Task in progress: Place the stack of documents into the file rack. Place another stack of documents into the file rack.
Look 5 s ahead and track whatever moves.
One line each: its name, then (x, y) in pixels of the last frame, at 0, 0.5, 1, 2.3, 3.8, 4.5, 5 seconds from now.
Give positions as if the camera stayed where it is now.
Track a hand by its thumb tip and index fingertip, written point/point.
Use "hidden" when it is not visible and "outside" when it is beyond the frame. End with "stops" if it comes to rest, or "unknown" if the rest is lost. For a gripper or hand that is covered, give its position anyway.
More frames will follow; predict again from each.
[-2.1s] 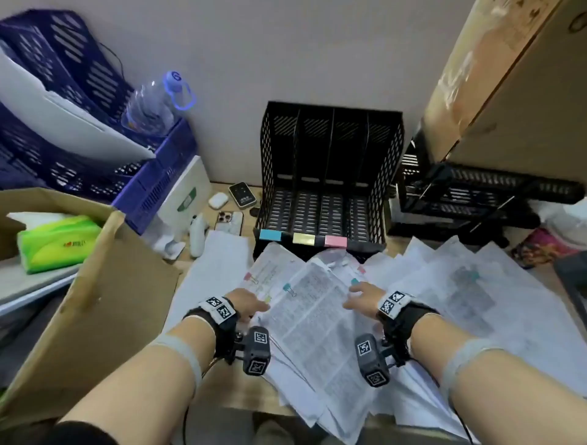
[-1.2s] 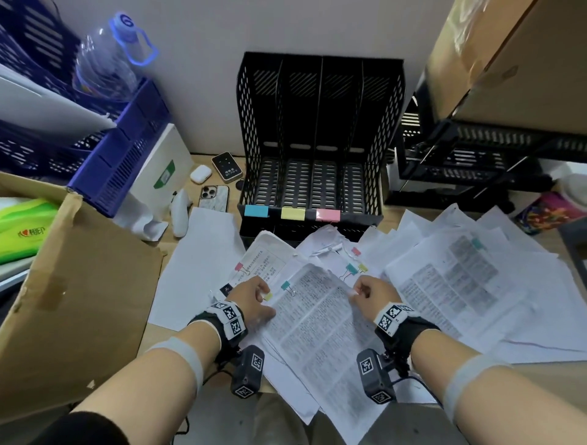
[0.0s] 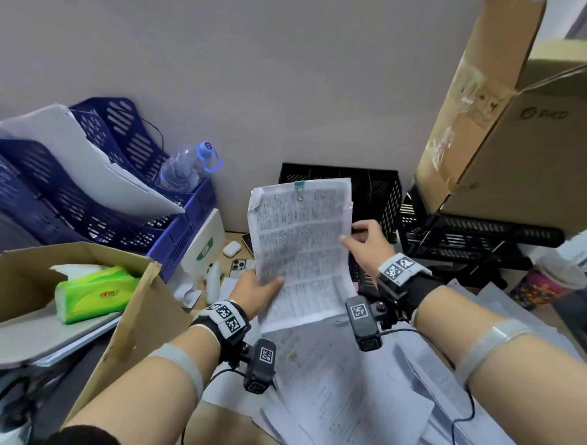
densely printed document stack with blue clip: (303, 252) (285, 200) (290, 204) (297, 233) (297, 233) (297, 233) (295, 214)
handwritten document stack with yellow clip: hidden hidden hidden (332, 391) (362, 303) (351, 227) (335, 193)
left hand: (285, 278)/(281, 280) (266, 247)/(272, 222) (288, 242)/(284, 236) (293, 380)/(283, 366) (315, 275)/(330, 275) (312, 263)/(319, 244) (297, 255)/(296, 233)
right hand: (341, 234)/(350, 228) (291, 170)/(295, 178) (295, 206)/(291, 202) (341, 372)/(349, 354) (341, 311)/(360, 284) (357, 227)/(351, 215) (336, 209)/(334, 212)

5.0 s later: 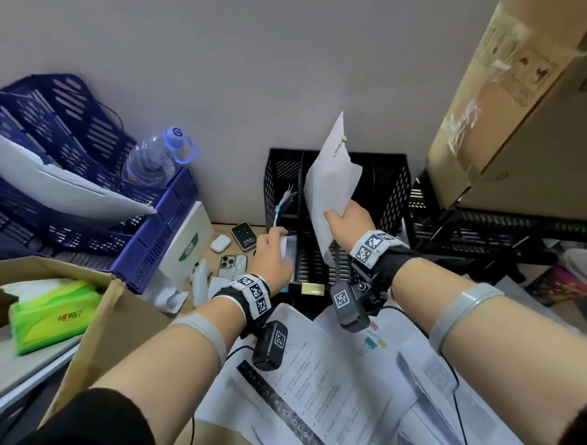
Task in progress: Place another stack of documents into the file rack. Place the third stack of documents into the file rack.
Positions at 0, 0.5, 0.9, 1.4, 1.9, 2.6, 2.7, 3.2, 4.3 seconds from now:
densely printed document stack with blue clip: (283, 216) (285, 234) stops
handwritten document stack with yellow clip: (330, 188) (317, 229) stops
black-striped document stack with pink clip: (321, 385) (321, 385) (304, 393) (308, 376) (354, 397) (377, 246) (375, 245) (366, 193) (357, 232)
title-page document stack with blue clip: hidden hidden hidden hidden hidden (336, 390) (336, 390) (336, 390) (340, 421)
left hand: (287, 259)/(286, 234) (252, 281)/(259, 279) (253, 368)/(248, 354) (266, 326)/(268, 327) (311, 334)/(312, 335) (357, 209)/(357, 224) (337, 196)/(354, 221) (334, 250)/(337, 235) (328, 348)/(326, 336)
right hand: (331, 209)/(330, 211) (318, 281)/(315, 291) (322, 370)/(333, 341) (343, 333)/(341, 316) (397, 356)/(392, 352) (375, 268)/(361, 252) (385, 245)/(375, 233) (374, 202)/(371, 194) (391, 408)/(397, 415)

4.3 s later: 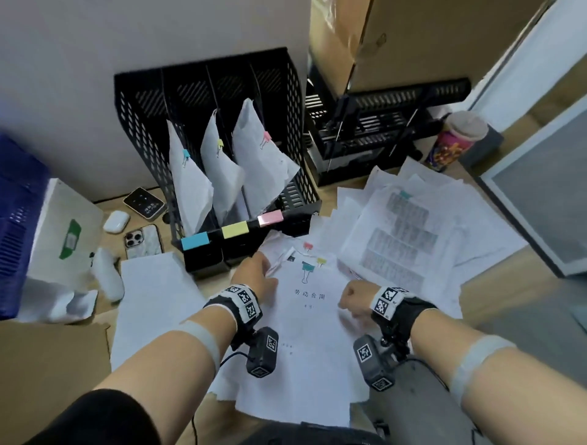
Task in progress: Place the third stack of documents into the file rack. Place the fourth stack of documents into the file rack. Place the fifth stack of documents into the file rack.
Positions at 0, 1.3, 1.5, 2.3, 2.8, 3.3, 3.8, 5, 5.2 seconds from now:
densely printed document stack with blue clip: (190, 184) (190, 184) (190, 184) (172, 159) (146, 157) (147, 154) (178, 175) stops
title-page document stack with blue clip: (303, 335) (250, 277) (238, 223) (229, 112) (170, 118) (177, 139) (196, 184) stops
illustrated document stack with yellow clip: hidden (289, 316) (289, 316) (289, 316) (289, 316) (289, 316) (289, 316) (262, 327) (244, 317)
left hand: (273, 279)/(267, 270) (190, 243)/(192, 247) (207, 221)/(210, 217) (204, 215)/(197, 189) (163, 197)/(162, 183) (163, 202)/(146, 169) (223, 211)/(216, 224) (235, 289)/(236, 286) (215, 273)/(218, 279)
right hand: (341, 304)/(347, 308) (241, 299)/(266, 286) (215, 301)/(245, 245) (260, 106)/(241, 75) (194, 150)/(188, 117) (184, 177)/(191, 194) (251, 236)/(247, 243) (309, 272)/(299, 273) (292, 262)/(304, 242)

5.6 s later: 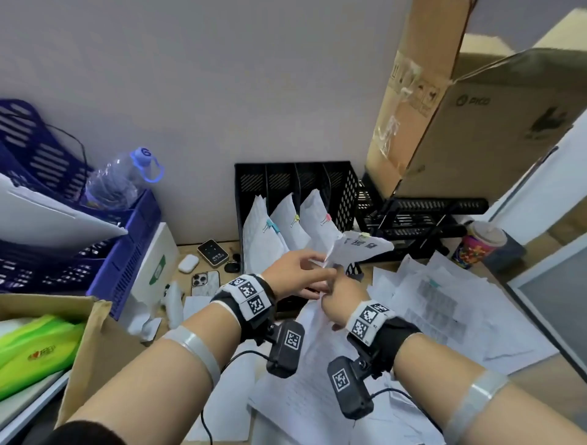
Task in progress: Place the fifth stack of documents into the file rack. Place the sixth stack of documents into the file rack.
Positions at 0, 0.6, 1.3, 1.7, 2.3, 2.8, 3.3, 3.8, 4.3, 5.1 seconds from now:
handwritten document stack with yellow clip: (291, 225) (284, 215) (271, 216) (282, 222) stops
black-striped document stack with pink clip: (318, 220) (318, 220) (318, 220) (318, 220) (318, 220) (318, 220) (318, 220) (318, 220) (314, 213) (300, 213)
illustrated document stack with yellow clip: (338, 271) (345, 201) (296, 209) (292, 219) (299, 234) stops
text document stack with pink clip: (303, 390) (303, 390) (303, 390) (303, 390) (336, 377) (324, 381) (324, 359) (381, 253) (384, 211) (321, 206)
left hand: (332, 273)/(330, 267) (298, 253)/(304, 231) (272, 236)/(271, 237) (301, 246)/(292, 247) (310, 336)/(304, 329) (286, 347)/(291, 337) (294, 321)/(294, 324) (373, 263)/(367, 246) (327, 254)/(327, 231) (306, 251)/(304, 237)
right hand: (322, 295)/(327, 273) (352, 211)/(342, 204) (300, 218)/(301, 223) (301, 254)/(298, 253) (374, 367)/(380, 366) (363, 357)/(367, 361) (346, 323)/(363, 319) (366, 273)/(369, 261) (389, 222)/(381, 214) (331, 227)/(334, 240)

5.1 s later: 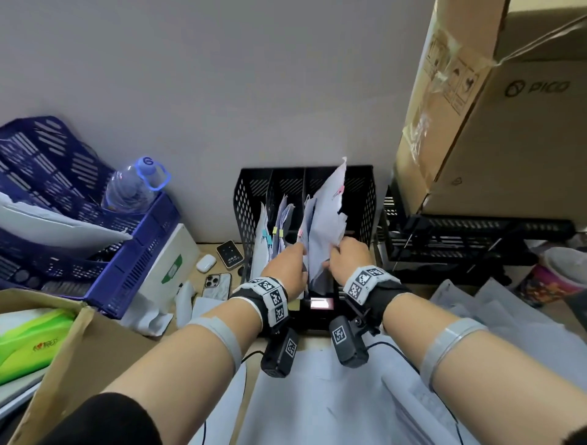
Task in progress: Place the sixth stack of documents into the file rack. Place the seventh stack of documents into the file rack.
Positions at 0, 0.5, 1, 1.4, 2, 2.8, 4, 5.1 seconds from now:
densely printed document stack with blue clip: (260, 243) (260, 243) (260, 243) (260, 243) (260, 243) (260, 243) (253, 222) (257, 244)
black-striped document stack with pink clip: (306, 225) (325, 245) stops
text document stack with pink clip: (327, 220) (335, 251) stops
document stack with gray text blocks and blue clip: (437, 427) (437, 427) (437, 427) (551, 408) (410, 424) (276, 426) (271, 203) (261, 233)
left hand: (303, 271)/(304, 254) (380, 315)/(370, 312) (404, 371)/(399, 344) (402, 378)/(399, 368) (332, 384)/(333, 375) (257, 356)/(259, 357) (257, 260)/(254, 241) (269, 269)/(266, 266)
right hand: (334, 247)/(335, 262) (389, 345)/(381, 340) (495, 439)/(510, 439) (504, 425)/(522, 436) (429, 374)/(417, 367) (335, 347)/(359, 332) (276, 216)/(277, 203) (270, 297)/(263, 302)

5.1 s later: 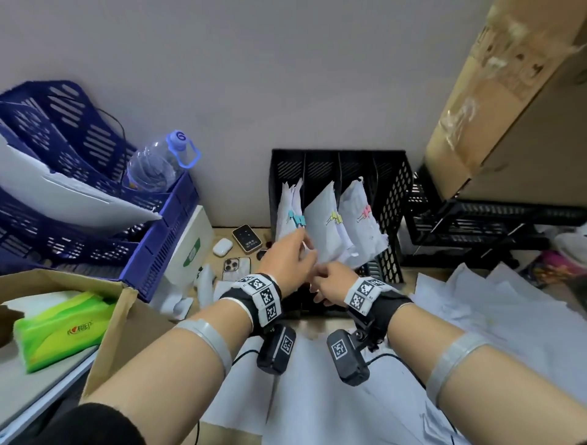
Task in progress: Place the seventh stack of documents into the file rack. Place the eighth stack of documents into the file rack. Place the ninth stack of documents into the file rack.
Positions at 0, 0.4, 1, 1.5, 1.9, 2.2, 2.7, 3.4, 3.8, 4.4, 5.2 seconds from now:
handwritten document stack with yellow clip: (321, 220) (321, 220) (321, 220) (321, 220) (321, 220) (321, 220) (321, 220) (314, 201) (306, 199) (318, 220) (318, 220)
illustrated document stack with yellow clip: (334, 231) (334, 231) (334, 231) (334, 231) (334, 231) (334, 231) (334, 231) (324, 208) (315, 205) (328, 227) (328, 227)
document stack with gray text blocks and blue clip: (297, 216) (305, 245) stops
table-form document stack with yellow clip: (479, 344) (479, 344) (450, 378) (413, 361) (353, 376) (345, 358) (363, 297) (370, 211) (331, 211) (332, 225) (332, 244)
printed document stack with pink clip: hidden hidden hidden hidden (485, 356) (485, 356) (485, 356) hidden hidden hidden (482, 386)
left hand: (315, 250)/(310, 247) (416, 343)/(415, 341) (459, 368)/(444, 350) (420, 375)/(419, 367) (337, 338)/(335, 345) (320, 322)/(324, 340) (374, 305)/(363, 313) (336, 248)/(321, 233) (305, 237)/(304, 233) (337, 246)/(332, 242) (442, 365)/(426, 345)
right hand: (311, 278)/(304, 284) (452, 366)/(442, 363) (535, 422)/(533, 417) (499, 359)/(492, 357) (418, 355)/(426, 361) (392, 341)/(403, 328) (368, 335)/(366, 315) (394, 214)/(384, 200) (342, 214)/(346, 228) (347, 280)/(339, 285) (528, 402)/(543, 387)

